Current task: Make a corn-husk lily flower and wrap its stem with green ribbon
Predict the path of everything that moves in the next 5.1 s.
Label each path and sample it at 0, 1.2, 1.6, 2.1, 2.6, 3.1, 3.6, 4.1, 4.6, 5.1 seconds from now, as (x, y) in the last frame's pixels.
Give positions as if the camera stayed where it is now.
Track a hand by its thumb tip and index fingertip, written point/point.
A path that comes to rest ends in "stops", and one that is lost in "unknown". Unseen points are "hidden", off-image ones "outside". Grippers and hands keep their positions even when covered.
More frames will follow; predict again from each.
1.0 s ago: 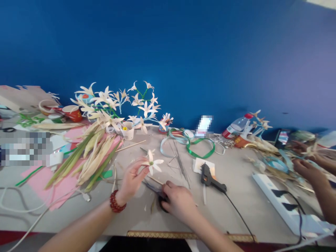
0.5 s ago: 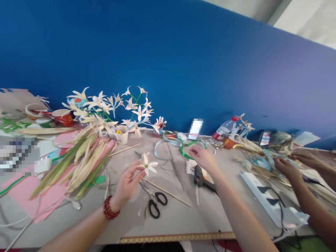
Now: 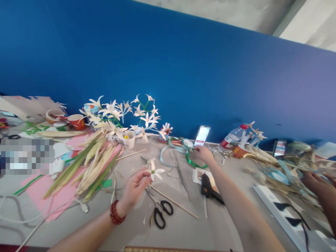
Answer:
white corn-husk lily flower: (154, 172) (150, 166) (149, 165) (150, 167) (152, 168) (156, 172) stops
green ribbon: (195, 160) (156, 202) stops
black hot glue gun: (208, 188) (210, 188) (209, 186) (222, 177) (222, 177) (176, 190) (169, 192) (172, 190) stops
right hand: (196, 150)/(195, 151) (215, 194)/(210, 182) (213, 193)/(210, 188) (223, 180)/(220, 178) (218, 183)/(209, 181) (173, 199)/(171, 196) (169, 199)/(168, 194) (169, 198)/(169, 197) stops

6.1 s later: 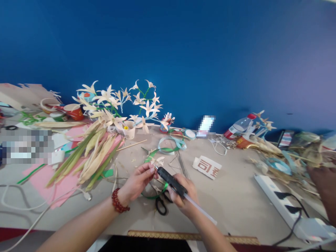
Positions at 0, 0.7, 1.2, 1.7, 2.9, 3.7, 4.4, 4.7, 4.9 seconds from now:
white corn-husk lily flower: (156, 163) (156, 163) (157, 162) (154, 159) (149, 154) (155, 156) stops
green ribbon: (157, 193) (157, 193) (157, 193) (157, 193) (157, 193) (156, 193) (178, 161) (211, 186) (171, 183)
black hot glue gun: (172, 182) (172, 182) (173, 181) (222, 171) (211, 178) stops
left hand: (155, 169)/(154, 172) (155, 169)/(154, 171) (155, 168)/(154, 170) (153, 166)/(152, 169) (148, 160)/(147, 164) (152, 165)/(151, 169) stops
right hand: (170, 187)/(172, 189) (170, 188)/(172, 188) (170, 187)/(173, 190) (211, 174)/(207, 172) (188, 183)/(185, 181) (163, 184)/(166, 182) (176, 162)/(177, 149) (250, 195)/(247, 192) (175, 171)/(173, 174)

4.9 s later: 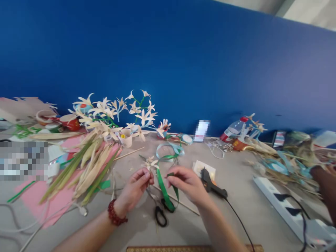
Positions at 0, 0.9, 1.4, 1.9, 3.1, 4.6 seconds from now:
white corn-husk lily flower: (152, 164) (154, 167) (155, 169) (156, 170) stops
left hand: (150, 173)/(149, 177) (152, 175)/(151, 176) (152, 176)/(152, 178) stops
right hand: (172, 179)/(170, 182) (157, 179)/(161, 181) (157, 178)/(157, 189) (154, 178)/(156, 188) (155, 176)/(160, 185) (158, 176)/(160, 179)

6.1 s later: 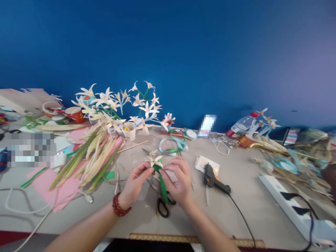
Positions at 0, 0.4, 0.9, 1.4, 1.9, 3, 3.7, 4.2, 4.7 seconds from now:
green ribbon: (162, 185) (157, 182) (155, 184) (155, 185) (155, 185) (152, 186) stops
right hand: (162, 171)/(162, 170) (155, 175)/(153, 175) (159, 171)/(159, 170) (159, 171)/(159, 172) (158, 171)/(159, 173) (158, 170)/(160, 172) (158, 171)/(159, 169) stops

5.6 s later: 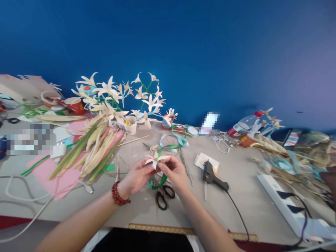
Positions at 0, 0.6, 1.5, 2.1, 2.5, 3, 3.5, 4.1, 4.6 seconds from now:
right hand: (159, 164)/(161, 164) (158, 165)/(160, 163) (161, 164)/(163, 165) (159, 165)/(159, 166) (159, 165)/(158, 167) stops

